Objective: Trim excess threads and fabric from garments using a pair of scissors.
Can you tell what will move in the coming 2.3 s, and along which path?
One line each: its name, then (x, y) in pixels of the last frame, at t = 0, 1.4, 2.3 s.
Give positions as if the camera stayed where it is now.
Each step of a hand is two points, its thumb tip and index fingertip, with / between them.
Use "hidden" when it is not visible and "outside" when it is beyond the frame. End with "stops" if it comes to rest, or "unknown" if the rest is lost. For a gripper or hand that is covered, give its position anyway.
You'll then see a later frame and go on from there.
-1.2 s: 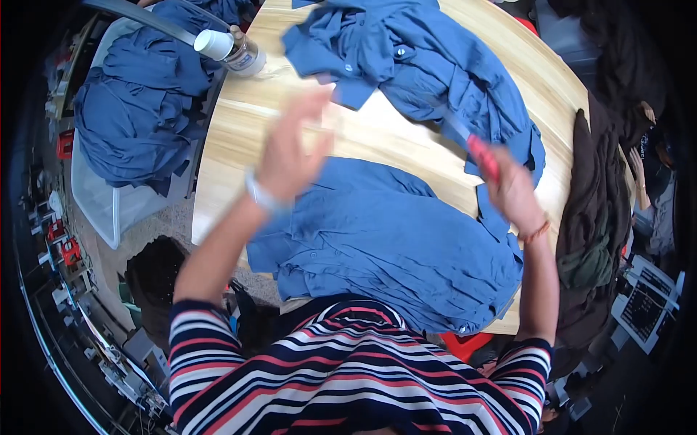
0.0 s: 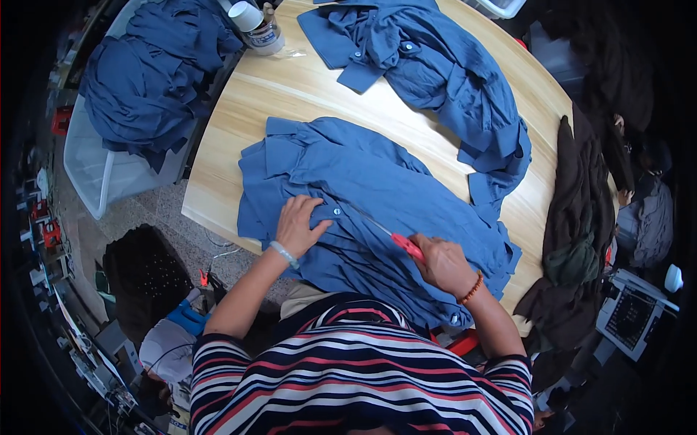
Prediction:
red-handled scissors: (394, 237) (450, 229) (348, 174)
blue shirt: (379, 212) (375, 149) (456, 85)
left hand: (325, 220)/(320, 199) (286, 36)/(292, 23) (342, 205)/(345, 184)
right hand: (416, 256)/(415, 242) (461, 244)/(451, 221) (375, 198)/(380, 192)

